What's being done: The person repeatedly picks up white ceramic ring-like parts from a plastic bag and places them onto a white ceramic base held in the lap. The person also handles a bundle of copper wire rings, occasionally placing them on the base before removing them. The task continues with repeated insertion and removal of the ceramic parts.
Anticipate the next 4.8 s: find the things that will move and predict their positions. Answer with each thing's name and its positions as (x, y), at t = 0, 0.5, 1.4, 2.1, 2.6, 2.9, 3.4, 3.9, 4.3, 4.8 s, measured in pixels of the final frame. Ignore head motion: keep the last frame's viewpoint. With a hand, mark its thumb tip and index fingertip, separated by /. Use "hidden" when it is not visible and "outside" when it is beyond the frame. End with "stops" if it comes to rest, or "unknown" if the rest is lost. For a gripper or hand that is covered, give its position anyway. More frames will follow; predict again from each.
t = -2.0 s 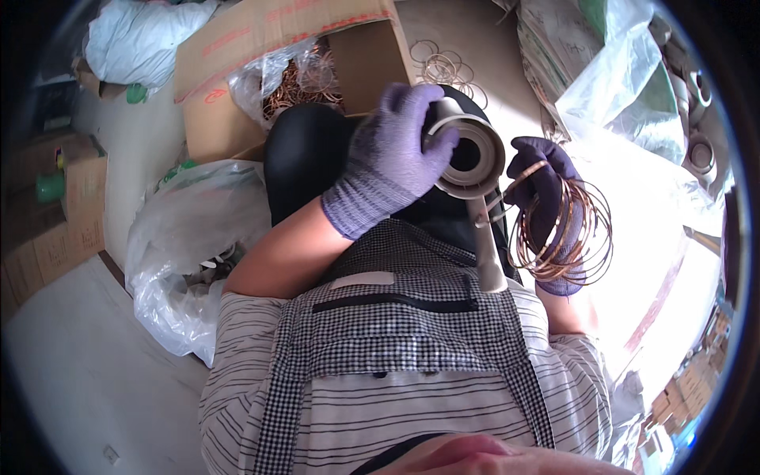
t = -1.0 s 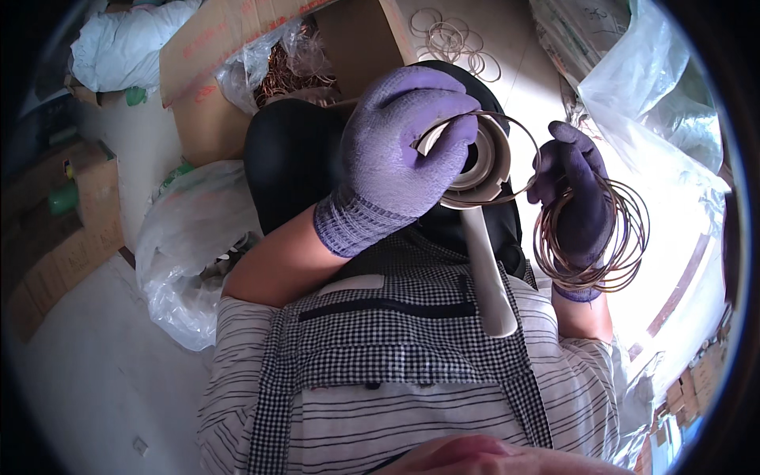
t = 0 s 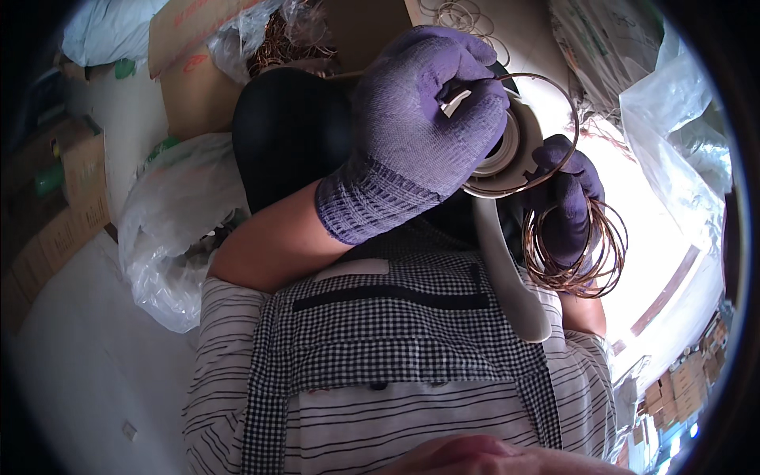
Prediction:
white plastic jug top with handle: (503, 152) (506, 157) (485, 151) (492, 159) (487, 167) (487, 158) (483, 161) (494, 145) stops
bundle of copper rings: (575, 247) (586, 235) (549, 238) (544, 240) (543, 244) (540, 239) (537, 237) (557, 217) (556, 230) (544, 219)
single copper ring: (511, 134) (514, 148) (493, 152) (495, 160) (492, 168) (490, 165) (480, 175) (496, 160) (492, 162) (486, 162)
left hand: (502, 89)/(487, 73) (511, 103)/(501, 91) (468, 109)/(507, 60) (466, 140)/(470, 89) (457, 137)/(481, 98) (456, 131)/(498, 93) (457, 141)/(493, 97) (464, 136)/(486, 88) (469, 141)/(494, 94) (468, 153)/(497, 99)
right hand: (575, 187)/(534, 157) (602, 164)/(543, 138) (520, 148)/(539, 148) (533, 148)/(528, 119) (525, 157)/(528, 143) (521, 168)/(537, 139) (509, 165)/(524, 151) (516, 133)/(518, 101) (525, 153)/(516, 126) (503, 149)/(506, 100)

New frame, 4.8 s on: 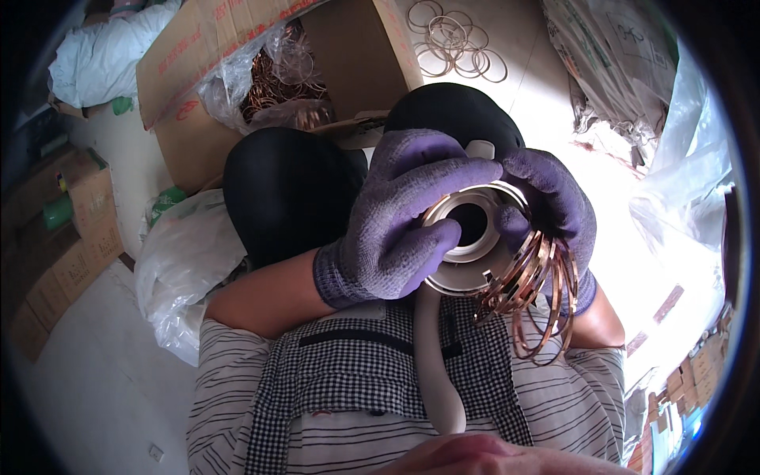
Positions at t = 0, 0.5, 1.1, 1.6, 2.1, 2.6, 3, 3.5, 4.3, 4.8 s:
white plastic jug top with handle: (473, 240) (466, 242) (472, 238) (473, 234) (467, 221) (473, 187) (447, 176) (517, 161) hidden hidden
bundle of copper rings: (532, 291) (526, 294) (539, 295) (540, 297) (526, 280) (536, 239) (536, 253) (577, 253) hidden (653, 129)
single copper ring: (475, 237) (469, 240) (472, 233) (472, 232) (466, 220) (472, 187) (459, 183) (512, 144) hidden hidden
left hand: (456, 232)/(488, 167) (446, 230)/(475, 172) (432, 297)/(475, 178) (435, 277)/(485, 171) (425, 249)/(473, 157) (454, 226)/(461, 120) (432, 182)/(441, 118) (454, 231)/(452, 138) (411, 206)/(413, 160) (273, 243)/(261, 236)
right hand: (494, 221)/(499, 160) (496, 213)/(501, 182) (492, 279)/(506, 179) (491, 277)/(516, 191) (488, 257)/(506, 168) (496, 220)/(503, 133) (481, 218)/(503, 112) (511, 180)/(501, 122) unknown

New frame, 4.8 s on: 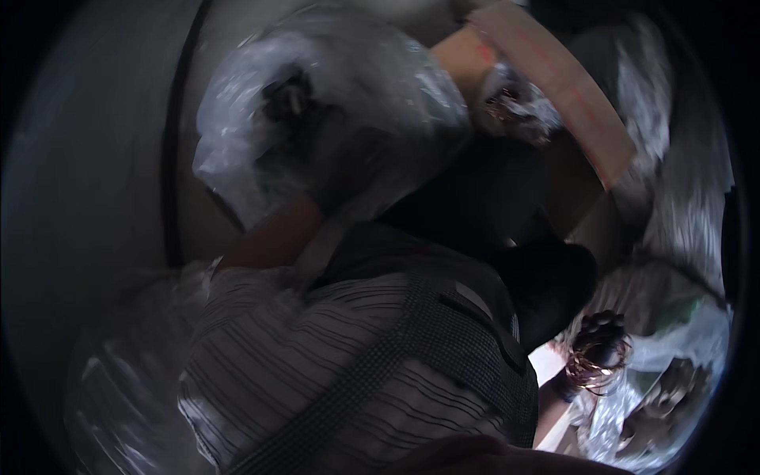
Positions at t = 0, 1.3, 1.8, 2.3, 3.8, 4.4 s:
white plastic jug top with handle: hidden hidden hidden hidden (285, 138) (549, 241)
bundle of copper rings: (597, 362) (608, 330) (606, 318) (585, 308) (542, 269) (564, 308)
large clear plastic bag of parts: (323, 119) (318, 125) (318, 153) hidden (323, 120) (323, 120)
left hand: (391, 159)/(395, 146) (279, 74)/(274, 74) (297, 117)/(293, 111) unknown
right hand: (615, 336)/(616, 317) (615, 306)/(606, 294) (606, 300)/(610, 283) (571, 275)/(570, 263) (563, 234)/(535, 238) (582, 281)/(576, 255)

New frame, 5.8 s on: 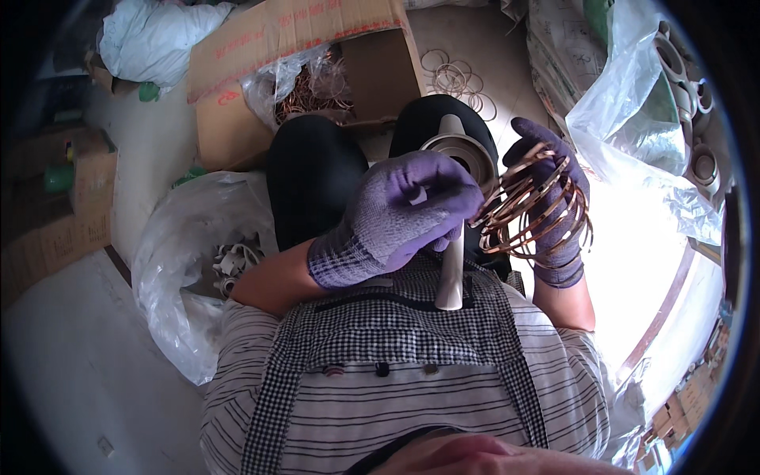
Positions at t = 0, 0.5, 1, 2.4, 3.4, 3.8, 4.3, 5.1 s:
white plastic jug top with handle: (463, 164) (463, 164) (463, 164) (463, 164) (447, 179) (454, 182) (454, 182) (448, 185)
bundle of copper rings: (534, 208) (566, 217) (541, 223) (567, 248) (526, 253) (506, 237) (517, 238) (515, 252)
single copper ring: (513, 190) (487, 170) (500, 201) (474, 177) (453, 185) (457, 181) (456, 183) (458, 195)
left hand: (471, 199)/(469, 198) (421, 160)/(437, 150) (460, 199)/(464, 193) (400, 165)/(418, 183) (419, 178)/(423, 132) (419, 169)/(430, 132) (418, 176)/(431, 135) (427, 216)/(444, 136)
right hand: (542, 156)/(519, 122) (555, 149)/(528, 178) (509, 164)/(501, 147) (563, 187)/(536, 173) (488, 181)/(491, 167) (480, 183)/(490, 150) (487, 176)/(488, 158) (498, 203)/(509, 170)

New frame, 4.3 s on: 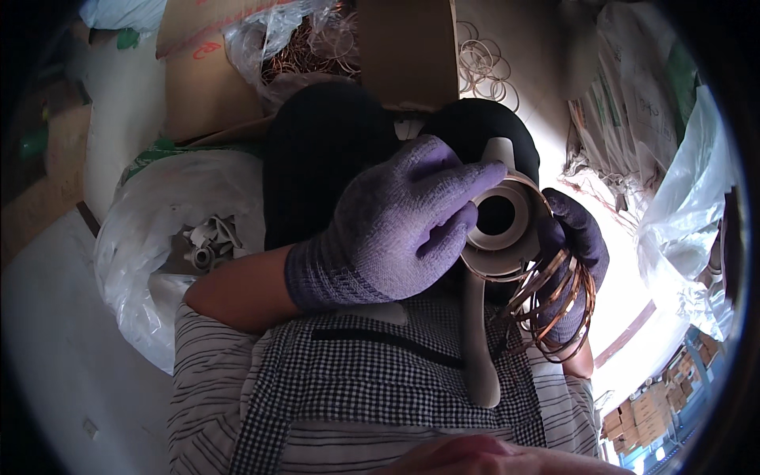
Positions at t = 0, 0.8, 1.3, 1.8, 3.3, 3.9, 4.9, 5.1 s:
white plastic jug top with handle: (501, 226) (502, 239) (496, 232) (502, 198) (603, 174) hidden hidden hidden
white plastic jug top with handle: hidden hidden hidden hidden hidden hidden (211, 243) (229, 269)
bundle of copper rings: (549, 303) (543, 317) (544, 301) (541, 260) (612, 273) hidden (608, 243) (597, 231)
single copper ring: (503, 228) (502, 243) (494, 229) (500, 196) (614, 158) hidden hidden hidden
left hand: (462, 212)/(496, 168) (461, 261)/(513, 176) (453, 264)/(499, 168) (467, 233)/(506, 141) (521, 164)/(552, 147) (376, 198)/(375, 149) (214, 259)/(212, 251) (227, 336)/(211, 308)
right hand: (536, 224)/(538, 198) (541, 261)/(557, 218) (511, 274)/(539, 204) (517, 230)/(541, 170) (607, 217)/(640, 145) unknown

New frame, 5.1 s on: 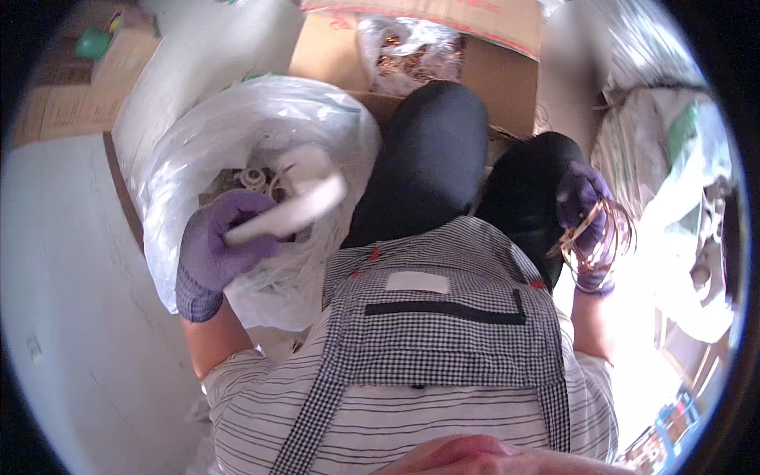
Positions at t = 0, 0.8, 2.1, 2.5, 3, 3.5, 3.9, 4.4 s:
white plastic jug top with handle: (303, 188) (542, 221) (560, 220) (560, 220) (560, 220) (560, 220) (560, 220) (546, 218)
bundle of copper rings: (596, 235) (581, 283) (610, 310) (602, 316) (598, 316) (598, 318) (587, 303) (554, 270)
single copper ring: hidden hidden (577, 229) (576, 232) (590, 231) (590, 241) (549, 239) (546, 219)
left hand: (277, 244)/(275, 212) (520, 237)/(575, 189) (553, 198)/(554, 207) (550, 196)/(553, 206) (549, 205)/(571, 199) (552, 245)/(569, 235) (547, 218)/(566, 197) (538, 193)/(551, 176)
right hand: (590, 192)/(578, 171) (582, 219)/(571, 207) (636, 275)/(634, 235) (619, 270)/(603, 243) (607, 271)/(600, 236) (608, 266)/(591, 248) (574, 235)/(576, 223) (567, 218)/(572, 204)

